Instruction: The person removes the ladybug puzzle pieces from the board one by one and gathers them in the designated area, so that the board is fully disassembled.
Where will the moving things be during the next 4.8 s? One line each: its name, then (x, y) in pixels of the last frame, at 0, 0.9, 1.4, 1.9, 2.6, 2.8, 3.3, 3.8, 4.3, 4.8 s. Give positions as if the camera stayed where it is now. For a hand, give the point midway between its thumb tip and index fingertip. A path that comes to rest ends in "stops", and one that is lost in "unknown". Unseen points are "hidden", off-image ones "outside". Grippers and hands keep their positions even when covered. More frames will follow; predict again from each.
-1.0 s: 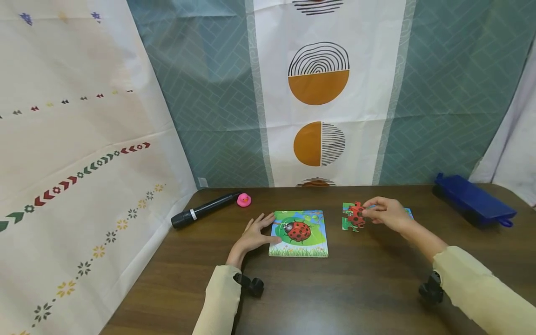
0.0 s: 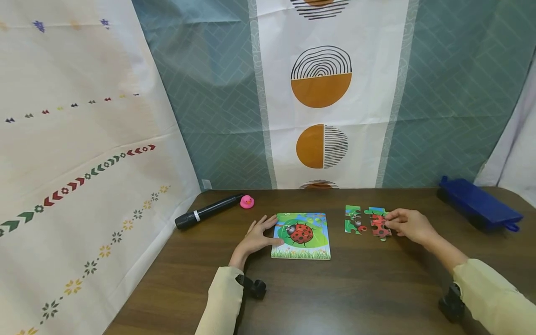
right hand: (383, 223) (384, 227) (384, 225) (374, 220) (332, 229) (321, 232) (317, 235) (317, 234) (316, 233) (316, 238)

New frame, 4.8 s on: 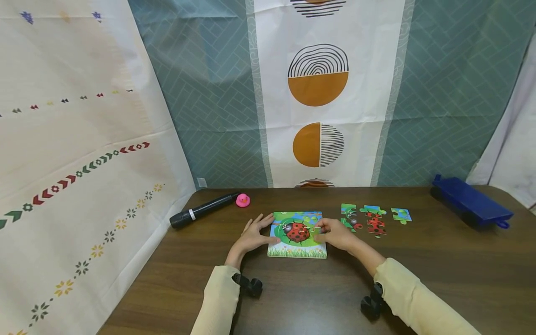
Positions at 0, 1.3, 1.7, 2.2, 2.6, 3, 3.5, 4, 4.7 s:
red and lime green puzzle piece: (313, 233) (318, 224) (341, 220) (374, 220) (396, 221) (402, 227) stops
right hand: (312, 236) (321, 227) (345, 220) (378, 220) (401, 223) (406, 231) (409, 236) (411, 238) (413, 236)

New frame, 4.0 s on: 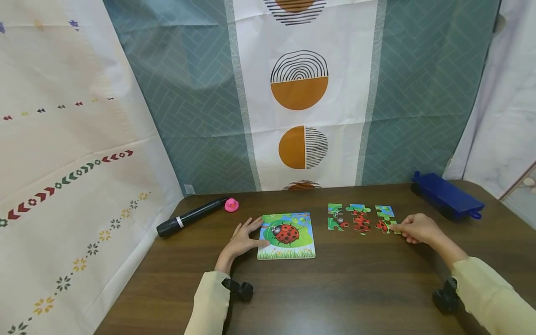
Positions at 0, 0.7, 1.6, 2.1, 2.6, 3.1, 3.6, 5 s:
white and green corner puzzle piece: (267, 250) (267, 250) (267, 250) (267, 250) (267, 250) (267, 250) (268, 249) (287, 230)
right hand: (394, 233) (396, 231) (379, 223) (311, 224) (272, 239) (270, 247) (269, 248) (292, 226)

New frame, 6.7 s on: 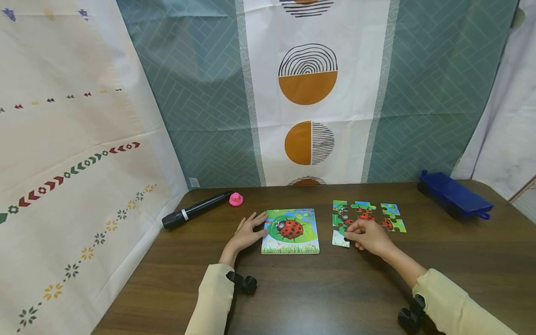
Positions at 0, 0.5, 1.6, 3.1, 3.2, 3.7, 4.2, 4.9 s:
right hand: (345, 236) (346, 236) (344, 235) (345, 236) (345, 235) (345, 236) (339, 232) (293, 239)

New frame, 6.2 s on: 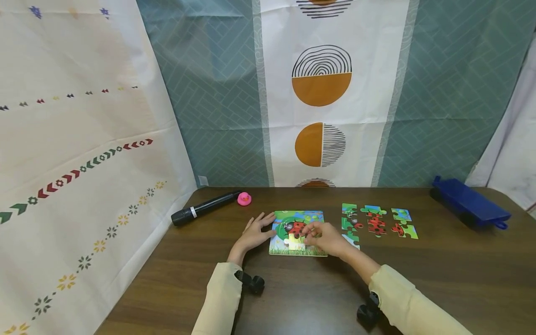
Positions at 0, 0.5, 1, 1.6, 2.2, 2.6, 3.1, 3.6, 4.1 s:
green and white grass edge puzzle piece: (296, 242) (344, 234) (378, 246) (379, 245) (381, 246) (383, 245) stops
right hand: (302, 239) (350, 230) (384, 242) (386, 245) (385, 244) (386, 244) (387, 242) (371, 231) (327, 233)

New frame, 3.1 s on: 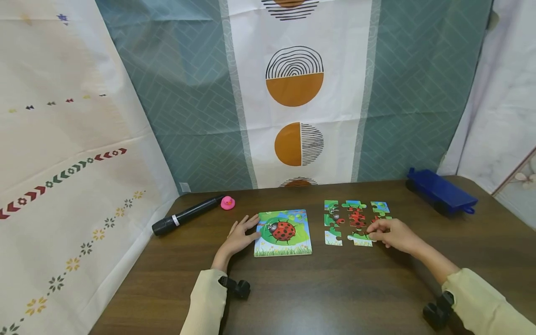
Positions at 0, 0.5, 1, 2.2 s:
right hand: (366, 235) (351, 226) (309, 230) (299, 242)

